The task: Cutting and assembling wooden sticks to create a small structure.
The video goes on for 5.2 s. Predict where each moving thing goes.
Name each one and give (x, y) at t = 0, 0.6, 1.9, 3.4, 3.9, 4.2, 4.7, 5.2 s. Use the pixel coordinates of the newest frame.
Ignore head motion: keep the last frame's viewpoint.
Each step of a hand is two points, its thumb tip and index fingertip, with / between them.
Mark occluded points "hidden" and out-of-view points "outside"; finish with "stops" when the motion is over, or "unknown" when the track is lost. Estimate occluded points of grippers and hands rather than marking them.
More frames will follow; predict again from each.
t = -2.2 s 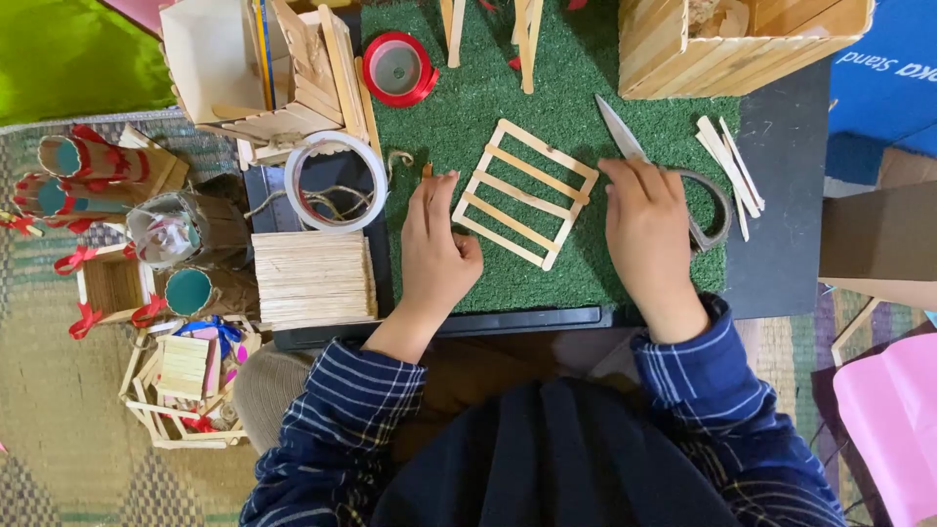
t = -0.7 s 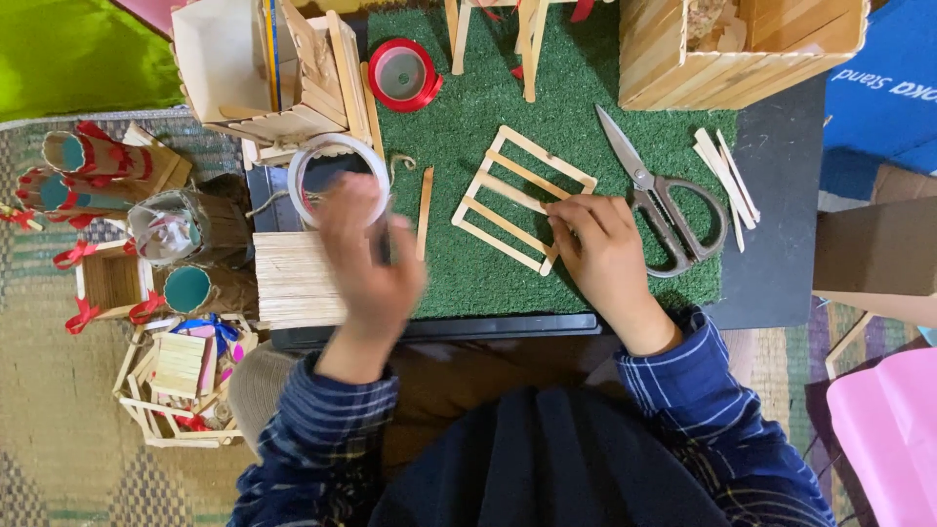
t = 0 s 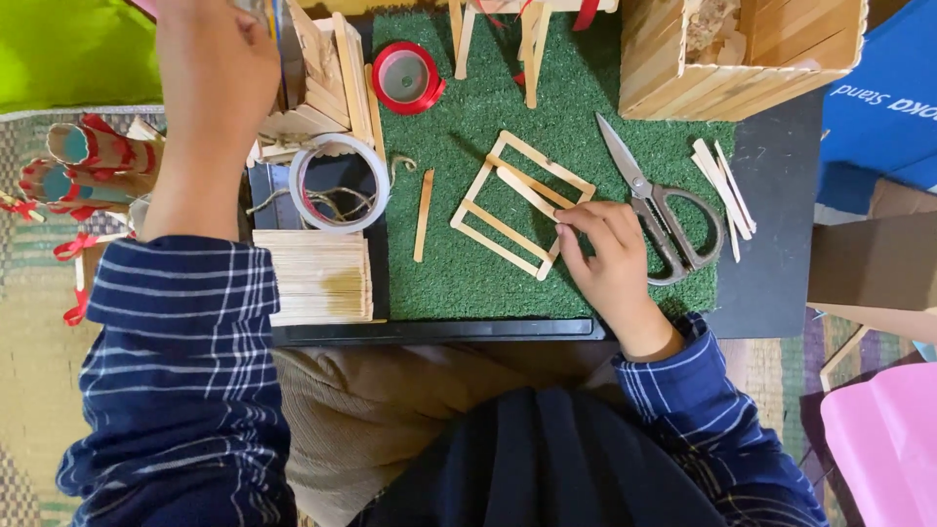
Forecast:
pale wooden popsicle stick: (531, 196) (508, 155) hidden (439, 136) stops
left hand: (243, 26)/(243, 46) outside outside (476, 183)/(473, 116) (479, 183)/(474, 116) (477, 184)/(472, 116) (476, 189)/(473, 116) (476, 192)/(472, 117)
right hand: (562, 224)/(561, 215) (554, 186)/(545, 157) (327, 25)/(326, 22) (534, 219)/(529, 214) (605, 218)/(592, 208) (582, 235)/(572, 225) (577, 234)/(569, 226) (559, 227)/(561, 223)

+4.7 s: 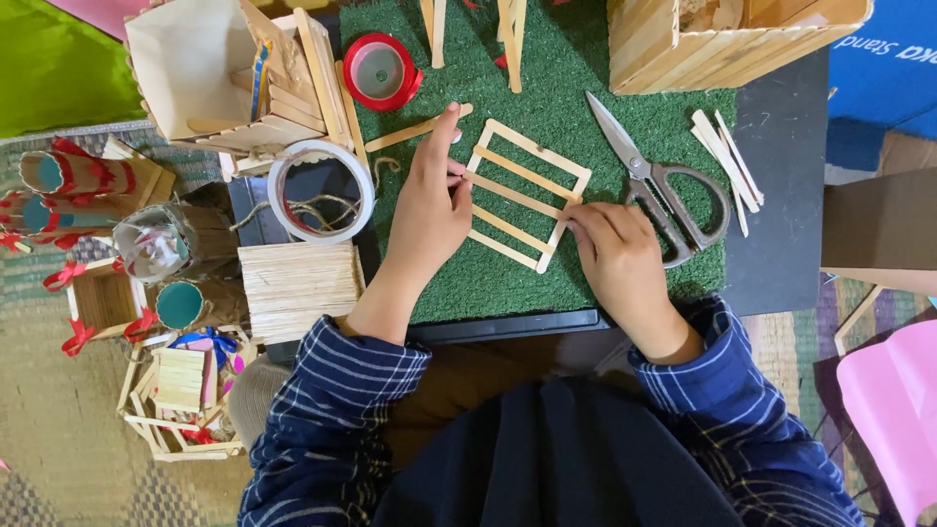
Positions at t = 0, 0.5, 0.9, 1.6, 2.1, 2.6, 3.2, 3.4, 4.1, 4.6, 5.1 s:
left hand: (462, 181)/(450, 105) (462, 185)/(449, 105) (460, 186)/(449, 105) (459, 186)/(449, 108) (464, 191)/(453, 110) (459, 189)/(464, 117) (464, 189)/(467, 117) (462, 186)/(466, 116) (459, 186)/(456, 110) (457, 184)/(450, 107) (453, 180)/(436, 104)
right hand: (571, 219)/(563, 212) (552, 213)/(554, 209) (553, 218)/(553, 211) (560, 216)/(565, 209) (553, 218)/(552, 211) (551, 220)/(551, 212) (558, 216)/(551, 207) (569, 214)/(556, 207) (576, 218)/(557, 216) stops

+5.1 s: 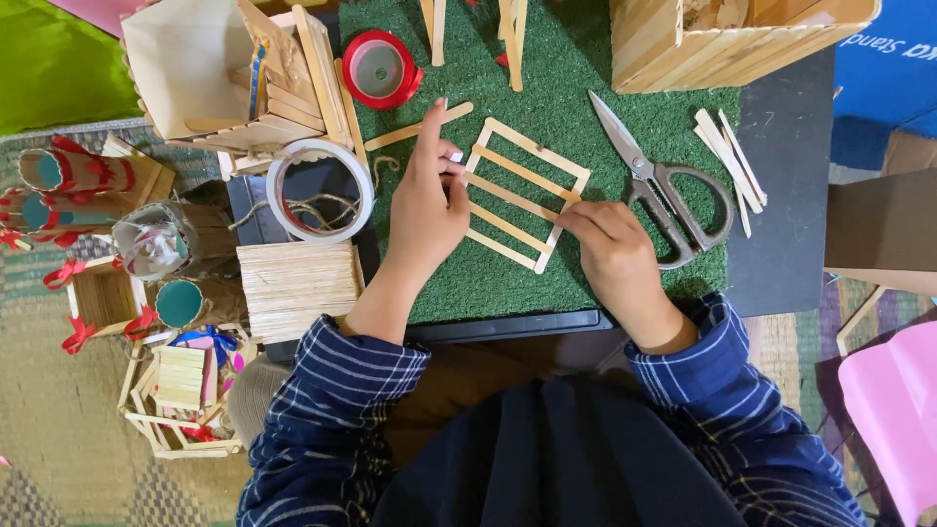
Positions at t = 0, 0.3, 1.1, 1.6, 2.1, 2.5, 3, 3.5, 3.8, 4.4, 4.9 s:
yellowish popsicle stick with taped ends: (508, 227) (508, 227) (508, 227) (506, 204) (453, 174) (454, 168) (461, 176) (467, 184) (461, 185) (472, 193) (481, 196)
left hand: (454, 180)/(437, 103) (463, 175)/(435, 102) (463, 173)/(436, 103) (429, 165)/(406, 121) (455, 180)/(449, 140) (458, 167)/(453, 141) (471, 180)/(470, 165) (463, 181)/(464, 177) (460, 185)/(456, 182) (477, 196)/(477, 187) (493, 198)/(496, 182)
right hand: (578, 215)/(560, 215) (580, 218)/(561, 216) (581, 218)/(561, 214) (547, 230)/(537, 219) (519, 198)/(504, 179) (518, 208)/(514, 195) (518, 208)/(513, 198) (543, 197)/(551, 187) (533, 199)/(539, 192) (531, 196)/(535, 188) (523, 202)/(519, 195)

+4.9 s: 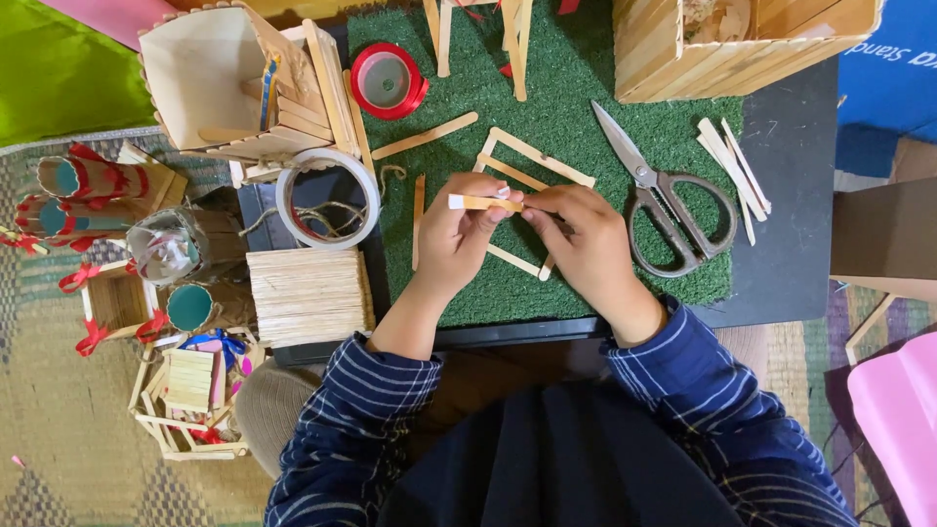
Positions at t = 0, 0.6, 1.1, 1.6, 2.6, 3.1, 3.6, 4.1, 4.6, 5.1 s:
yellowish popsicle stick with taped ends: (486, 203) (486, 203) (479, 207) (511, 247) (524, 257) (524, 252) (524, 260) (523, 242) (522, 247) (522, 249)
left hand: (498, 206)/(501, 191) (502, 205)/(505, 192) (491, 208)/(490, 199) (496, 205)/(496, 161) (536, 254)/(539, 211) (536, 250)/(537, 208) (538, 258)/(544, 224) (532, 240)/(533, 201) (532, 242)/(536, 209) (532, 247)/(535, 213)
right hand: (528, 209)/(524, 203) (533, 204)/(523, 203) (524, 212)/(517, 207) (570, 195)/(556, 199) (545, 230)/(542, 225) (542, 225)/(537, 221) (540, 236)/(543, 236) (551, 210)/(544, 214) stops

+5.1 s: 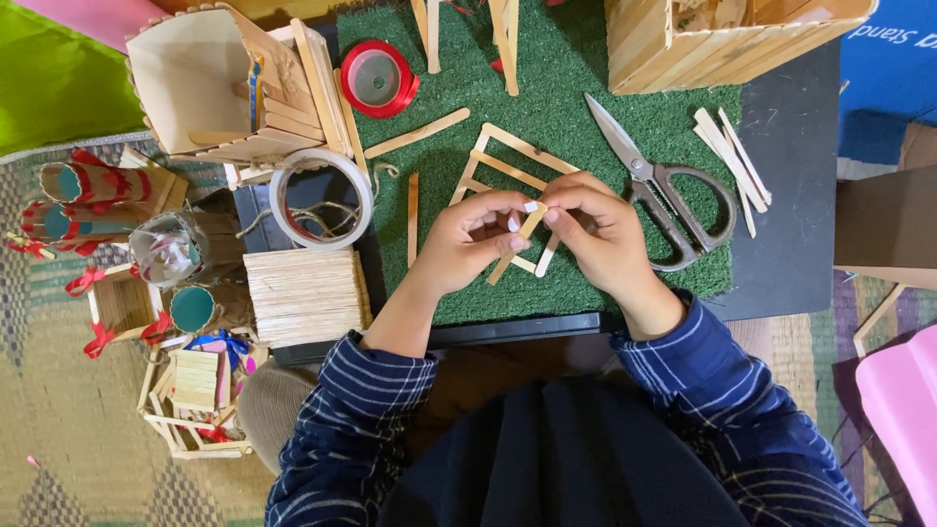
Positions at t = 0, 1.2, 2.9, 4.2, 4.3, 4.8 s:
yellowish popsicle stick with taped ends: (517, 244) (517, 247) (488, 204) (447, 187) stops
left hand: (526, 242)/(529, 207) (528, 244)/(534, 205) (487, 196)/(452, 149) (475, 191)/(437, 166) (478, 193)/(444, 170) (472, 194)/(440, 174)

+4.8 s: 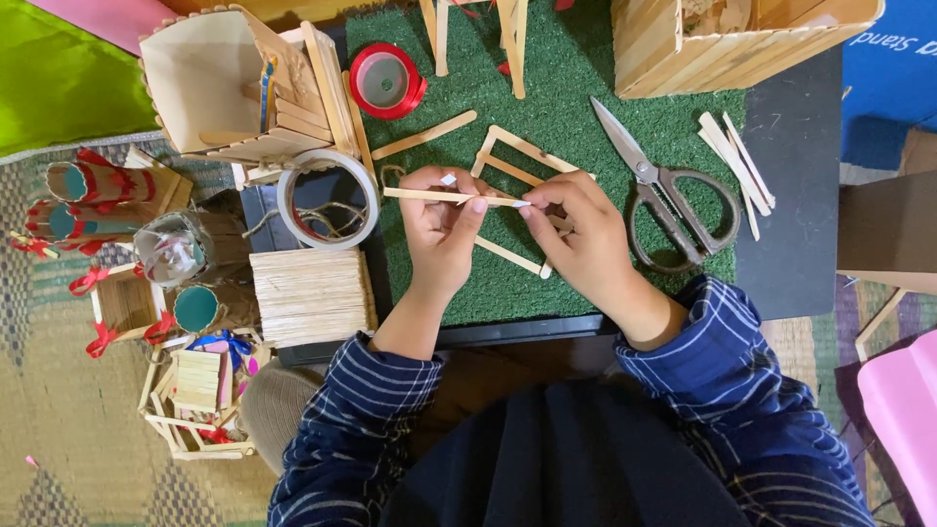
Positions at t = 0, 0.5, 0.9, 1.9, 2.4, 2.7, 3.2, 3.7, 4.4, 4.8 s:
yellowish popsicle stick with taped ends: (455, 198) (455, 204) (463, 217) (449, 189) (463, 187) (478, 198) (520, 204) (496, 226) stops
left hand: (480, 198)/(449, 178) (486, 203)/(453, 186) (495, 212)/(470, 200) (471, 192)/(439, 165) (489, 196)/(456, 157) (518, 226)/(473, 157) (467, 180)/(427, 136) (440, 218)/(443, 151) (447, 219)/(453, 147) (450, 217)/(454, 151)
right hand: (529, 204)/(529, 197) (531, 201)/(531, 196) (535, 202)/(537, 205) (719, 119)/(709, 125) unknown

